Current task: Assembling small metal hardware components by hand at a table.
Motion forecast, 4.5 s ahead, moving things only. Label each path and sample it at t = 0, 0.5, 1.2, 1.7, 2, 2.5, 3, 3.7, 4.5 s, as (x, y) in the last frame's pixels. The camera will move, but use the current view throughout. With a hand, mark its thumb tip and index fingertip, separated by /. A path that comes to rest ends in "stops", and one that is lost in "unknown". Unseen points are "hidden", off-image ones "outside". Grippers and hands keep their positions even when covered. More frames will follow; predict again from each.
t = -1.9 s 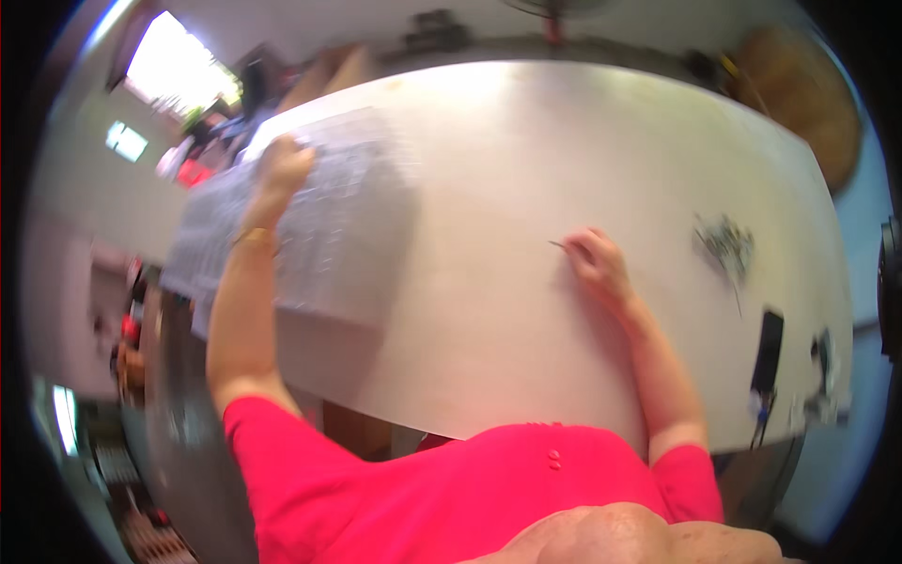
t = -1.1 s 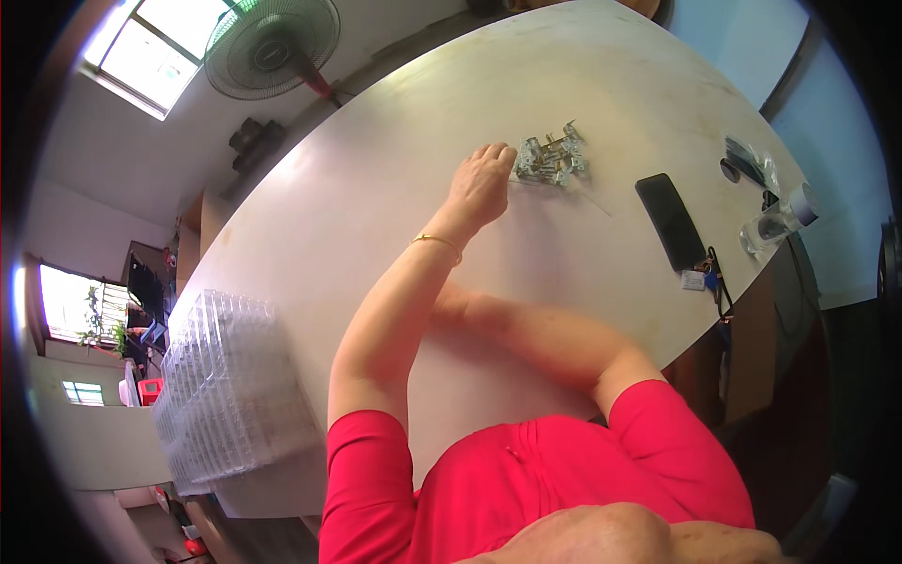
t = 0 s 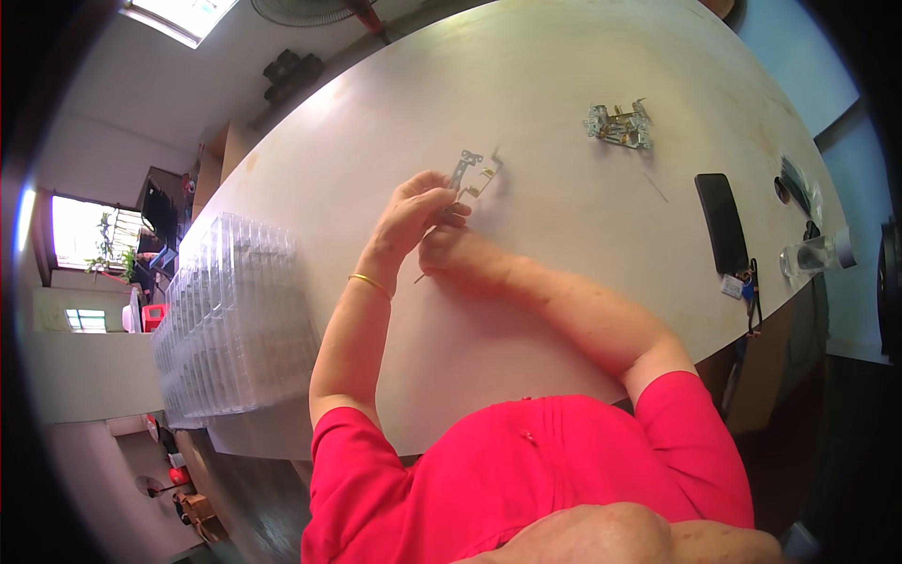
thin metal rod tool: (420, 278) (433, 222) (443, 202) (412, 223) (408, 223) (423, 222) (436, 221) (413, 223) (420, 226)
small metal bracket: (459, 178) (394, 211) (415, 227) (400, 232) (399, 230) (416, 236) (438, 239) (401, 232) (405, 235)
left hand: (449, 191)/(455, 190) (392, 214)/(393, 214) (414, 236)/(403, 232) (393, 232)/(402, 243) (392, 232)/(400, 242) (410, 236)/(409, 242) (435, 241)/(431, 245) (391, 235)/(401, 241) (396, 235)/(403, 243)
right hand: (436, 272)/(436, 273) (446, 223)/(446, 217) (453, 205)/(454, 203) (425, 227)/(426, 224) (419, 226)/(420, 223) (432, 228)/(426, 220) (435, 222)/(432, 220) (423, 227)/(423, 226) (427, 228)/(429, 229)

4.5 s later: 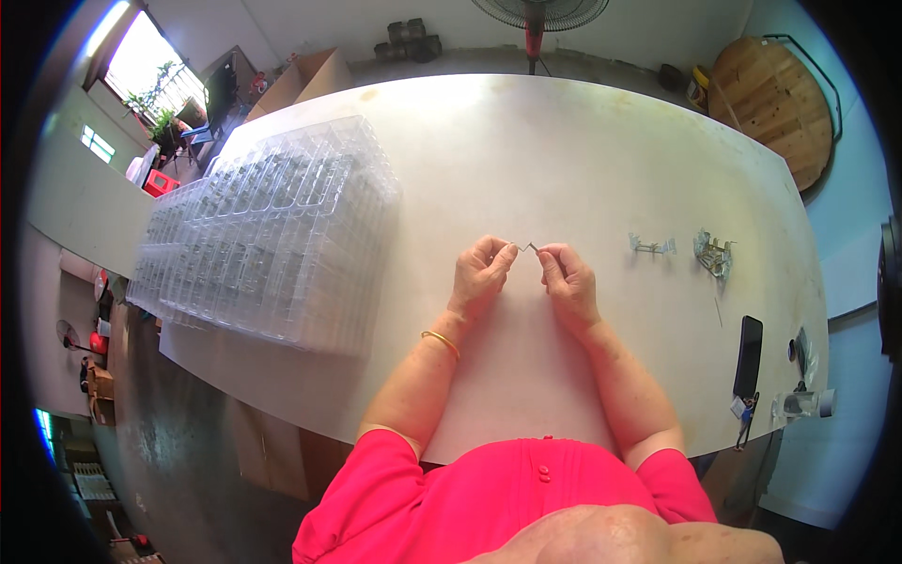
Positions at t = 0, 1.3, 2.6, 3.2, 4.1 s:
small metal bracket: (520, 250) (535, 259) (512, 244) (517, 253) (514, 243)
left hand: (514, 246)/(512, 256) (529, 251)/(531, 268) (509, 244)/(507, 246) stops

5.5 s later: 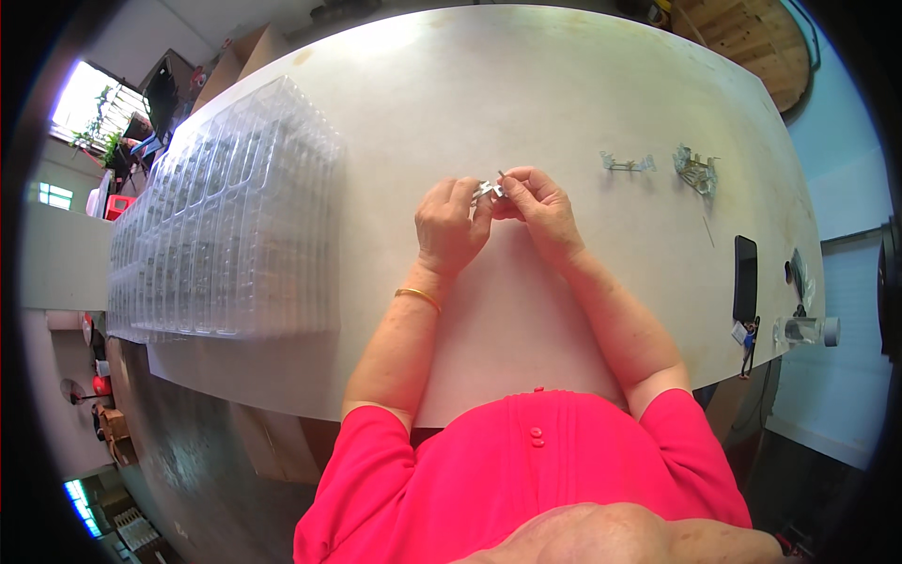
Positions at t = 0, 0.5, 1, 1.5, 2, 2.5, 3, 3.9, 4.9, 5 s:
thin metal rod tool: (502, 175) (523, 160) (501, 173) (491, 181) (498, 173) (516, 162) (515, 161) (509, 168) (451, 202) (448, 201)
small metal bracket: (488, 190) (506, 182) (490, 164) (479, 169) (465, 176) (455, 153) (199, 233) hidden hidden hidden
left hand: (481, 192)/(479, 185) (487, 195)/(493, 190) (482, 189)/(474, 172) (469, 189)/(466, 179) (461, 190)/(456, 182) (450, 176)/(443, 169) (206, 256)/(197, 251) (220, 245)/(210, 240) (608, 159)/(605, 150) (607, 153)/(606, 147)
right hand: (507, 179)/(500, 180) (526, 165)/(521, 161) (508, 185)/(505, 178) (504, 192)/(504, 190) (508, 182)/(505, 182) (522, 170)/(516, 172) (521, 169)/(515, 172) (518, 178)/(512, 178) (458, 224)/(458, 210) (460, 220)/(459, 209)

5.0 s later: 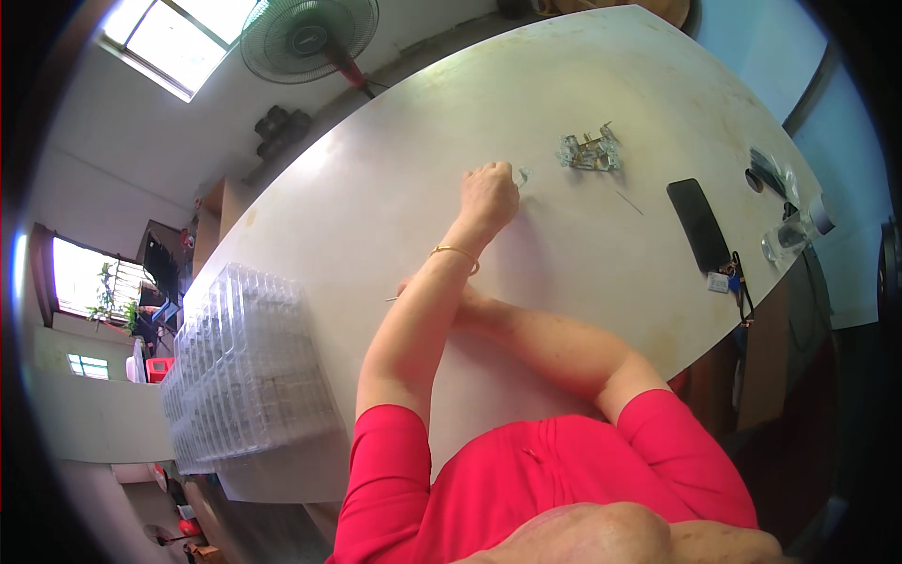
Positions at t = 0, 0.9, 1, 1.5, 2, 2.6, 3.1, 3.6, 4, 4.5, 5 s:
thin metal rod tool: (392, 299) (426, 244) (427, 241) (426, 246) (432, 245) (441, 224) (433, 241) (438, 237) (448, 234) (440, 240) (451, 225)
small metal bracket: (519, 179) (397, 254) (408, 254) (413, 262) (426, 257) (410, 247) (417, 250) (425, 256) (436, 251) stops
left hand: (508, 186)/(505, 181) (403, 261)/(393, 253) (412, 264)/(401, 254) (419, 269)/(408, 254) (428, 272)/(420, 255) (419, 262)/(408, 248) (420, 263)/(410, 250) (427, 266)/(419, 250) (435, 267)/(427, 251) (434, 262)/(427, 248) (407, 259)/(418, 243)
right hand: (406, 310)/(404, 301) (434, 247)/(435, 249) (436, 246)/(436, 247) (437, 251)/(437, 248) (443, 248)/(440, 246) (448, 229)/(446, 229) (444, 246)/(440, 243) (451, 243)/(443, 240) (456, 233)/(446, 237) (451, 236)/(446, 240) (456, 229)/(451, 233)

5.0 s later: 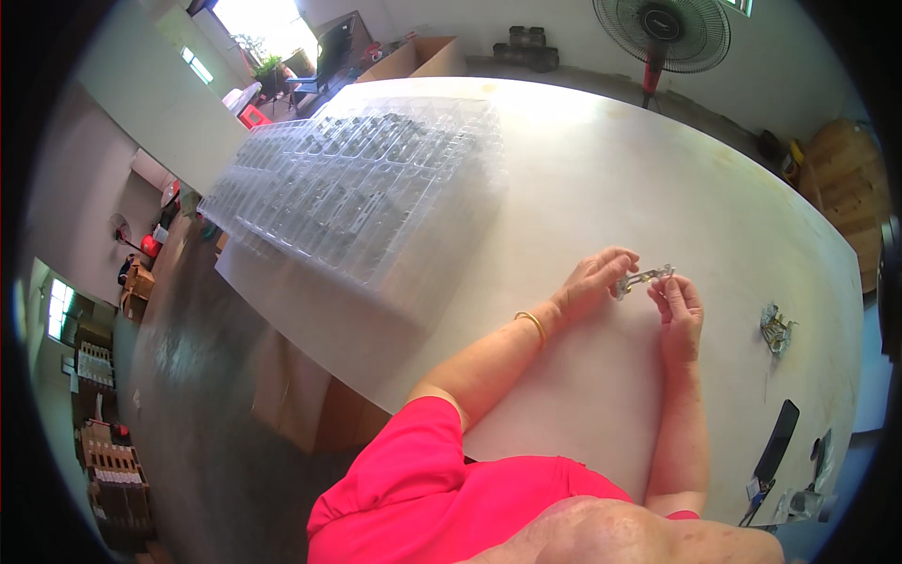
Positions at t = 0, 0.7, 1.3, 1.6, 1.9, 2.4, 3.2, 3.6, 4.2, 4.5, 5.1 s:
thin metal rod tool: (668, 275) (653, 277) (639, 273) (637, 273) (637, 274) (637, 274) (649, 280) (658, 275) (640, 274) (636, 270) (636, 284)
small metal bracket: (643, 278) (633, 258) (620, 255) (626, 269) (626, 269) (625, 269) (640, 291) (640, 272) (630, 269) (632, 278) (628, 293)
left hand: (626, 264)/(635, 260) (621, 251)/(629, 237) (612, 249)/(616, 256) (620, 262)/(620, 266) (619, 264)/(618, 266) (620, 264)/(619, 269) (636, 291)/(630, 290) (629, 265)/(630, 273) (621, 262)/(623, 270) (626, 275)/(624, 270) (631, 302)/(630, 287)
right hand: (668, 281)/(661, 280) (656, 285)/(648, 283) (644, 282)/(636, 281) (643, 283)/(635, 285) (641, 285)/(635, 287) (641, 285)/(637, 288) (650, 286)/(649, 285) (659, 284)/(655, 280) (644, 286)/(639, 282) stops

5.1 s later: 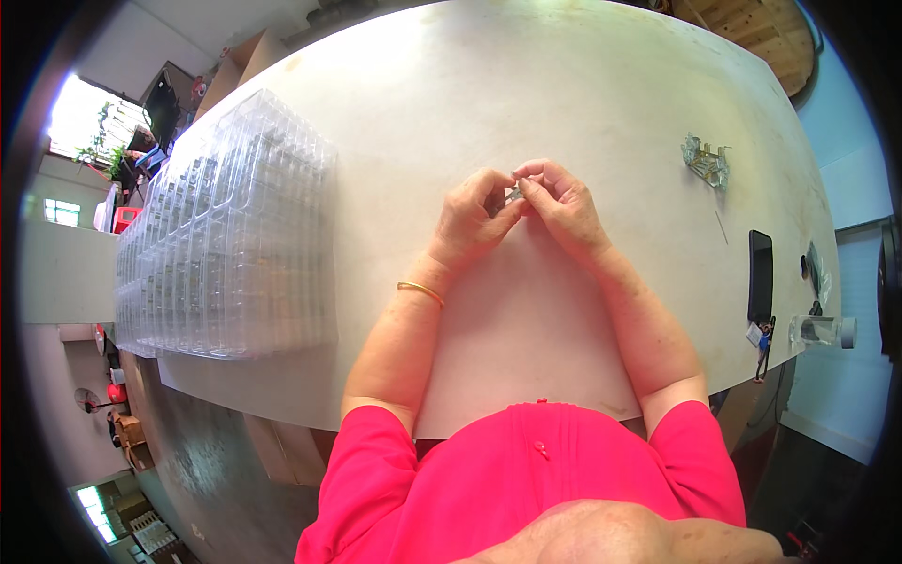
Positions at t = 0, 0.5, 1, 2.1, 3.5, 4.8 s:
thin metal rod tool: (517, 180) (512, 169) (536, 157) (522, 171) (514, 164) (483, 171)
small metal bracket: (513, 195) (498, 196) (518, 171) (493, 162) (205, 150) hidden
left hand: (521, 202)/(512, 187) (514, 194)/(503, 175) (510, 196)/(512, 161) (490, 184)/(483, 149) (204, 154)/(201, 158) (405, 97)/(396, 86)
right hand: (525, 183)/(516, 179) (522, 176)/(515, 175) (541, 162)/(538, 157) (531, 179)/(530, 182) (523, 170)/(521, 175) (498, 179)/(498, 177)

